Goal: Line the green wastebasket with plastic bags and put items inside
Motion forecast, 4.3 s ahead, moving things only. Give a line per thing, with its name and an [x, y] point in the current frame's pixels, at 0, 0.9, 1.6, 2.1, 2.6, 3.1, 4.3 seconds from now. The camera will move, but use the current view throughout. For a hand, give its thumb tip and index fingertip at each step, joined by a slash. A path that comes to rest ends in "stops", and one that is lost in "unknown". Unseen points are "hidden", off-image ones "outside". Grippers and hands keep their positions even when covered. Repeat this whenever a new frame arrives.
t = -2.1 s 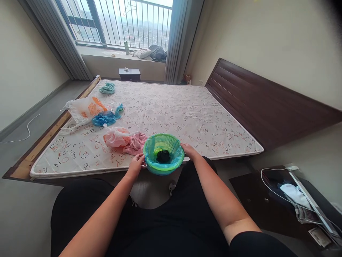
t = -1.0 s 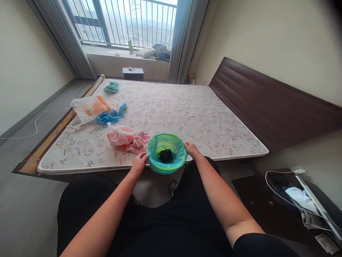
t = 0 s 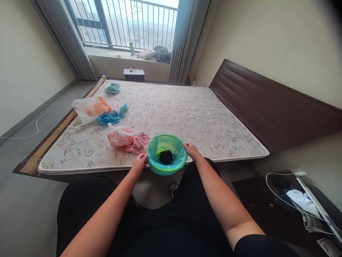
green plastic wastebasket: [166, 155] [165, 154] [165, 154] [165, 154] [165, 154] [164, 154] [162, 149]
blue plastic bag with red drawstring: [166, 158] [165, 158] [165, 158] [165, 158] [165, 158] [164, 157] [162, 152]
right hand: [183, 144]/[182, 148] [182, 144]/[181, 148] [182, 144]/[181, 148] [182, 144]/[181, 148] [182, 145]/[181, 148] [180, 144]/[180, 147] [172, 163]/[172, 163]

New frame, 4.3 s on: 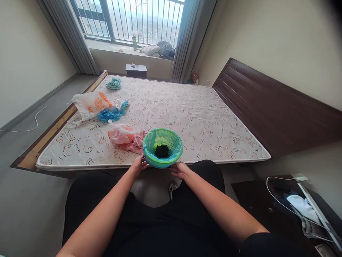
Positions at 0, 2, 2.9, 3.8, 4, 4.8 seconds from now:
green plastic wastebasket: [163, 148] [161, 152] [162, 152] [162, 158] [163, 156] [165, 152]
blue plastic bag with red drawstring: [162, 152] [160, 154] [162, 155] [160, 163] [161, 161] [162, 157]
left hand: [145, 153]/[146, 156] [141, 153]/[141, 153] [143, 149]/[143, 150] [150, 148]/[150, 148] [148, 143]/[146, 142] [150, 135]/[150, 135]
right hand: [173, 163]/[173, 163] [183, 151]/[184, 148] [177, 145]/[177, 140] [172, 145]/[172, 144] [173, 141]/[176, 140] [174, 137]/[172, 139]

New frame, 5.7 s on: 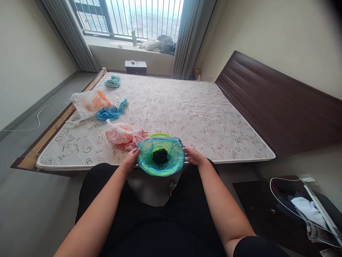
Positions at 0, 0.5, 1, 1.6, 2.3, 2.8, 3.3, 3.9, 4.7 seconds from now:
blue plastic bag with red drawstring: [161, 156] [161, 156] [164, 150] [168, 150] [166, 147] [165, 148] [164, 153] [166, 153] [167, 154]
left hand: [141, 149]/[143, 148] [143, 154]/[145, 156] [149, 153]/[152, 155] [149, 144]/[147, 143] [144, 135]/[142, 137] [141, 138]/[139, 138] [137, 137]/[137, 140] [137, 141]/[140, 146] [138, 137]/[135, 145]
right hand: [181, 149]/[180, 148] [179, 151]/[179, 150] [185, 143]/[188, 139] [184, 145]/[184, 143] [185, 148]/[186, 144] [195, 140]/[198, 138] [189, 146]/[190, 147] [190, 151]/[193, 151] [196, 144]/[193, 140]

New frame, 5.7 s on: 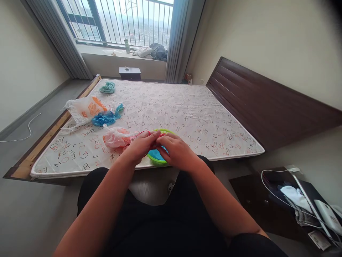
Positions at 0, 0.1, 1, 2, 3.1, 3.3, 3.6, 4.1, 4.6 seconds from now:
blue plastic bag with red drawstring: [157, 154] [156, 155] [157, 149] [155, 150] [161, 152] [162, 155] stops
left hand: [164, 132]/[163, 140] [166, 135]/[166, 140] [147, 122]/[141, 127] [160, 131]/[157, 140] [139, 125]/[144, 133] [151, 130]/[159, 142] [154, 132]/[159, 146] [170, 148]/[169, 148] [170, 150]/[171, 154]

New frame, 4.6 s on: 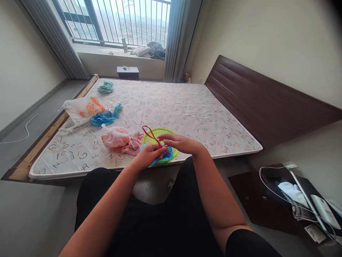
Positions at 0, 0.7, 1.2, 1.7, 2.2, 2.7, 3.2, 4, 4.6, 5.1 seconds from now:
blue plastic bag with red drawstring: [161, 155] [158, 151] [161, 158] [159, 158] [159, 157] [156, 150] [156, 150] [156, 151] [155, 150] [152, 152]
left hand: [168, 148]/[169, 153] [159, 138]/[161, 141] [166, 154]/[166, 153] [157, 148]/[159, 148] [156, 148]/[160, 145] [141, 138]/[147, 141] [139, 141]/[137, 148] [131, 144]/[128, 148] [136, 133]/[140, 139] [157, 157]/[159, 159]
right hand: [163, 143]/[158, 141] [160, 154]/[159, 156] [163, 146]/[158, 145] [161, 147]/[161, 150] [158, 145]/[156, 146] [179, 134]/[179, 141] [185, 136]/[187, 143] [190, 137]/[190, 143] [174, 141]/[174, 137] [158, 152]/[152, 150]

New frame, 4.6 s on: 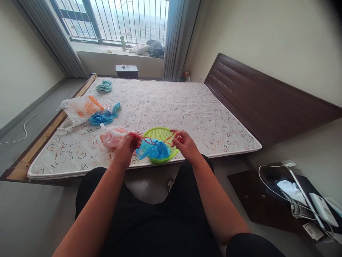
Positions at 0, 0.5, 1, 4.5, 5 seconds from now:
blue plastic bag with red drawstring: [154, 150] [150, 153] [151, 154] [84, 157] [85, 158]
left hand: [134, 133]/[138, 139] [156, 157]/[158, 159] [155, 153]/[157, 147] [128, 156]/[124, 154] unknown
right hand: [173, 140]/[173, 136] [156, 152]/[150, 150] [164, 137]/[163, 143] [148, 177]/[144, 177] [148, 178]/[144, 177]

